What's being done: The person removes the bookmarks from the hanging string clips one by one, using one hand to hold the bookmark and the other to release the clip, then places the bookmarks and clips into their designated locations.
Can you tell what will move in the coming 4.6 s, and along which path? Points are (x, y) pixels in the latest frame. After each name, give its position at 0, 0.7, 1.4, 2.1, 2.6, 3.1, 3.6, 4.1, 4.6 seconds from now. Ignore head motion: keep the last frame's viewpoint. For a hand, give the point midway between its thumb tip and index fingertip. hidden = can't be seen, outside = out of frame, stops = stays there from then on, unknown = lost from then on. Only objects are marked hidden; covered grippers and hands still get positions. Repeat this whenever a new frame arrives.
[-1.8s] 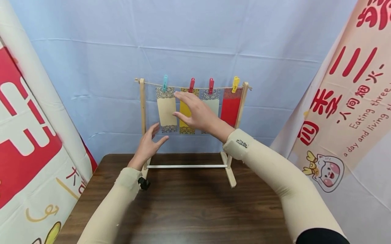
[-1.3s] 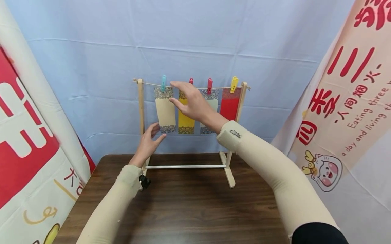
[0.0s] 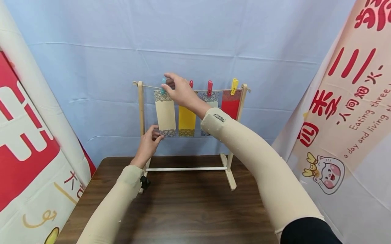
cream bookmark: (166, 115) (165, 115) (164, 115) (162, 117) (162, 119) (161, 122) (160, 126) (158, 130) (154, 135)
light blue clothespin: (164, 86) (164, 88) (164, 88) (163, 86) (165, 87) (168, 93) (172, 106) (182, 116) (191, 127)
left hand: (167, 132) (166, 133) (166, 133) (164, 135) (164, 137) (163, 140) (162, 144) (161, 148) (157, 153)
right hand: (167, 80) (167, 81) (169, 83) (169, 81) (172, 84) (175, 91) (179, 105) (188, 116) (196, 127)

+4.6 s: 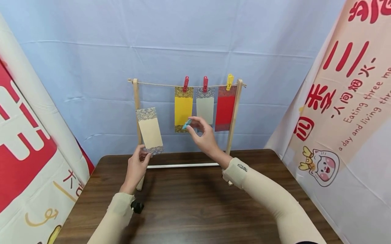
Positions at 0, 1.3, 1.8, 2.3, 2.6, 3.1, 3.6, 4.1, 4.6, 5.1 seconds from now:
cream bookmark: (150, 132) (144, 145) (139, 149) (134, 153) (132, 156) (126, 160) (126, 163) (127, 167) (127, 169) (128, 170)
light blue clothespin: (187, 124) (213, 149) (222, 152) (229, 158) (233, 160) (238, 164) (239, 168) (239, 171) (239, 173) (239, 174)
left hand: (155, 150) (148, 163) (143, 168) (137, 172) (134, 174) (127, 178) (125, 180) (124, 181) stops
right hand: (192, 123) (217, 147) (226, 152) (234, 157) (237, 160) (242, 164) (244, 167) (244, 170) (244, 173) (244, 174)

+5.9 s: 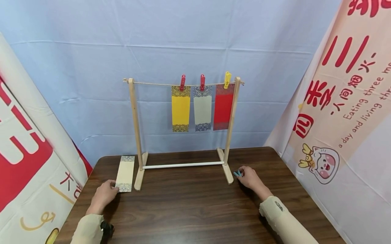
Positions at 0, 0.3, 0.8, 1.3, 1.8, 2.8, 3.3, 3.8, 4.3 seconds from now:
left hand: (120, 185) (122, 185) (122, 187) (122, 186) (124, 182) (132, 176) (136, 173) (139, 170) (143, 167)
right hand: (242, 173) (242, 174) (242, 174) (242, 173) (240, 168) (233, 163) (229, 159) (224, 156) (221, 151)

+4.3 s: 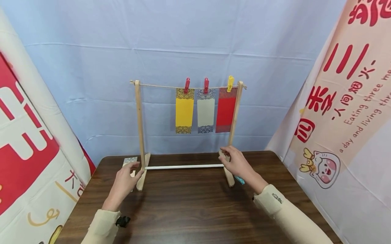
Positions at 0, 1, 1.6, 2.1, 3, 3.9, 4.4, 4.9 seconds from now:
left hand: (146, 167) (157, 160) (161, 157) (165, 154) (169, 147) (173, 139) (177, 136) (178, 134)
right hand: (223, 153) (218, 143) (214, 135) (210, 128) (203, 116) (197, 102) (195, 94) (192, 88)

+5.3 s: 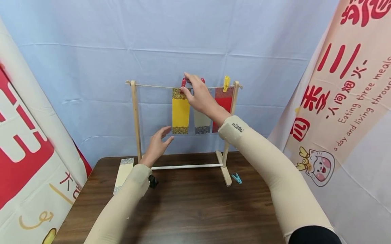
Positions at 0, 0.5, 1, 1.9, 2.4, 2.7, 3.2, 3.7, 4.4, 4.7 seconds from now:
yellow bookmark: (180, 112) (180, 112) (182, 115) (182, 116) (180, 115) (178, 115) (177, 117) (176, 119) (175, 124) (175, 126)
red clothespin: (183, 84) (183, 85) (183, 87) (183, 89) (183, 90) (182, 90) (183, 88) (182, 89) (185, 94) (185, 99)
left hand: (178, 132) (180, 131) (181, 133) (182, 135) (180, 133) (178, 133) (178, 135) (177, 137) (177, 143) (176, 145)
right hand: (187, 83) (187, 81) (187, 84) (186, 87) (186, 87) (185, 87) (186, 86) (186, 88) (189, 94) (190, 98)

